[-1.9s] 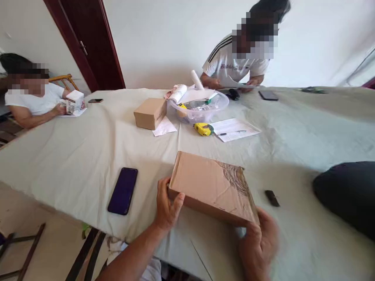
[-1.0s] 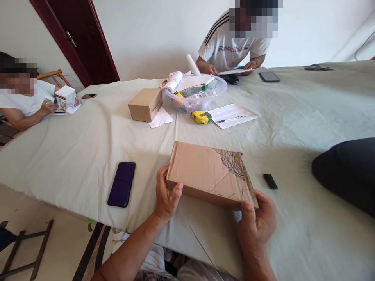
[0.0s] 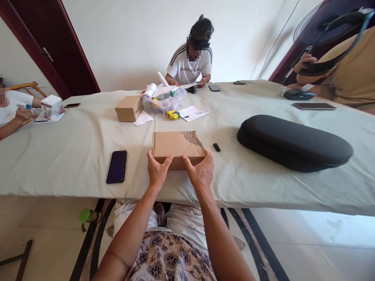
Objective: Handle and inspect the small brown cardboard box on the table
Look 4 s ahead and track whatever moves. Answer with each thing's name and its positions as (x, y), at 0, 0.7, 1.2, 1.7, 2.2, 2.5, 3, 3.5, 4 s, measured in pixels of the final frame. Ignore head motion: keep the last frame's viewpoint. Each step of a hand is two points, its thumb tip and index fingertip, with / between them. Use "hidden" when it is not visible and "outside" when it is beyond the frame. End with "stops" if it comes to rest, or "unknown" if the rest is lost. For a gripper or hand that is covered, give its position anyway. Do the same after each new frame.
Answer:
brown cardboard box with torn patch and tape: (178, 149) (175, 149) (172, 146) stops
left hand: (171, 155)/(154, 149) (169, 153)/(153, 148) (160, 160)/(151, 150) (160, 160)/(151, 150) (160, 160)/(150, 151) (160, 159)/(151, 151) (160, 160)/(150, 151) (159, 159)/(150, 150) (155, 162)/(149, 151)
right hand: (184, 154)/(203, 149) (197, 153)/(201, 150) (196, 164)/(194, 157) stops

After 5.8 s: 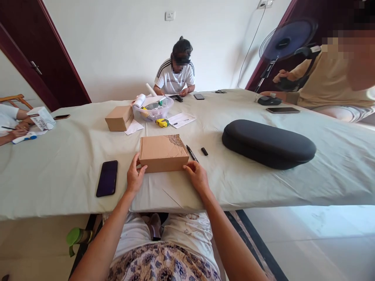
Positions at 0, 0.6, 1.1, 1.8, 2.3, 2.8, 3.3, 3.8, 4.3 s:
brown cardboard box with torn patch and tape: (163, 153) (164, 154) (168, 159) stops
left hand: (145, 165)/(139, 155) (144, 169)/(141, 165) (158, 175)/(139, 163) (161, 171)/(138, 165) (157, 169)/(138, 163) (155, 168)/(139, 161) (152, 173)/(139, 162) (151, 178)/(142, 169) (151, 179)/(142, 170)
right hand: (184, 164)/(185, 163) (186, 170)/(189, 169) (183, 172)/(195, 164) (174, 170)/(196, 161) (185, 168)/(195, 161) (185, 164)/(193, 157) (186, 173)/(187, 174) (185, 178)/(187, 178) (185, 177)/(188, 177)

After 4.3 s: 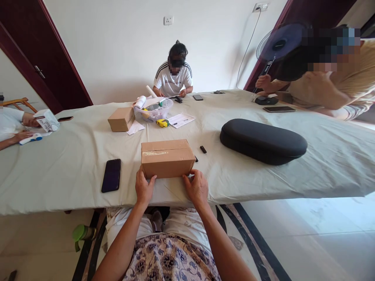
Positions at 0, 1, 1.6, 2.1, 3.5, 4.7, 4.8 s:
right hand: (186, 173)/(188, 174) (184, 175)/(187, 176) (186, 167)/(194, 162) (166, 155)/(183, 142) (188, 165)/(184, 161) (188, 174)/(183, 168) (188, 174)/(183, 168)

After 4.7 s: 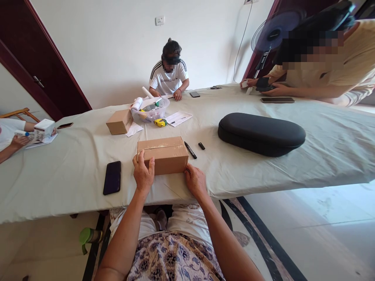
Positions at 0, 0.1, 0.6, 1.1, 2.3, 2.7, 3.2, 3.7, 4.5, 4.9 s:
brown cardboard box with torn patch and tape: (162, 155) (162, 155) (163, 155) (165, 148) (157, 150) (158, 151) (147, 149) (164, 150) (160, 153) (160, 154)
left hand: (152, 158)/(144, 150) (152, 158)/(143, 150) (152, 160)/(143, 152) (143, 158)/(142, 153) (155, 144)/(148, 138) (153, 145)/(147, 139) (132, 147)/(129, 144) (137, 158)/(140, 156) (143, 150)/(135, 143) (148, 151)/(146, 148)
right hand: (187, 172)/(182, 166) (187, 172)/(182, 167) (186, 173)/(183, 166) (193, 157)/(190, 153) (161, 143)/(168, 146) (173, 147)/(172, 140) (169, 161)/(169, 154) (187, 147)/(183, 143) (180, 150)/(177, 146) (177, 150)/(177, 147)

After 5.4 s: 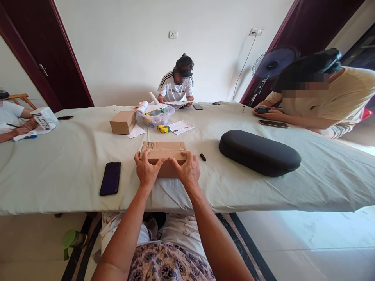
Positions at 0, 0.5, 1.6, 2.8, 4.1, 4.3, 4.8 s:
left hand: (163, 158)/(149, 151) (161, 158)/(150, 151) (158, 159)/(149, 152) (148, 169)/(150, 168) (156, 157)/(156, 150) stops
right hand: (170, 157)/(182, 154) (186, 164)/(184, 156) (182, 176)/(181, 171) (185, 153)/(181, 151) (170, 155)/(168, 153) (168, 154)/(168, 152) (172, 154)/(168, 152)

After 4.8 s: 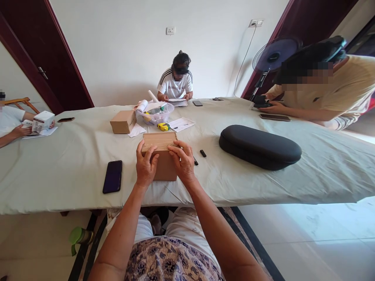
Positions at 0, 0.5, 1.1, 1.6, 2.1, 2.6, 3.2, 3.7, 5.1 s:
brown cardboard box with torn patch and tape: (160, 156) (157, 155) (154, 154) (153, 154) (151, 153) (156, 150) (170, 150) (164, 154) (163, 154)
left hand: (157, 155)/(156, 148) (152, 154)/(151, 148) (150, 155)/(148, 147) (147, 155)/(145, 147) (142, 158)/(139, 150) (153, 158)/(150, 150) (150, 162)/(147, 156) (145, 165)/(140, 160) (163, 156)/(150, 148)
right hand: (171, 151)/(167, 149) (175, 162)/(173, 155) (174, 167)/(172, 159) (173, 167)/(172, 160) (173, 169)/(171, 162) (177, 167)/(174, 160) (199, 163)/(197, 157) (185, 165)/(184, 158) (169, 155)/(184, 146)

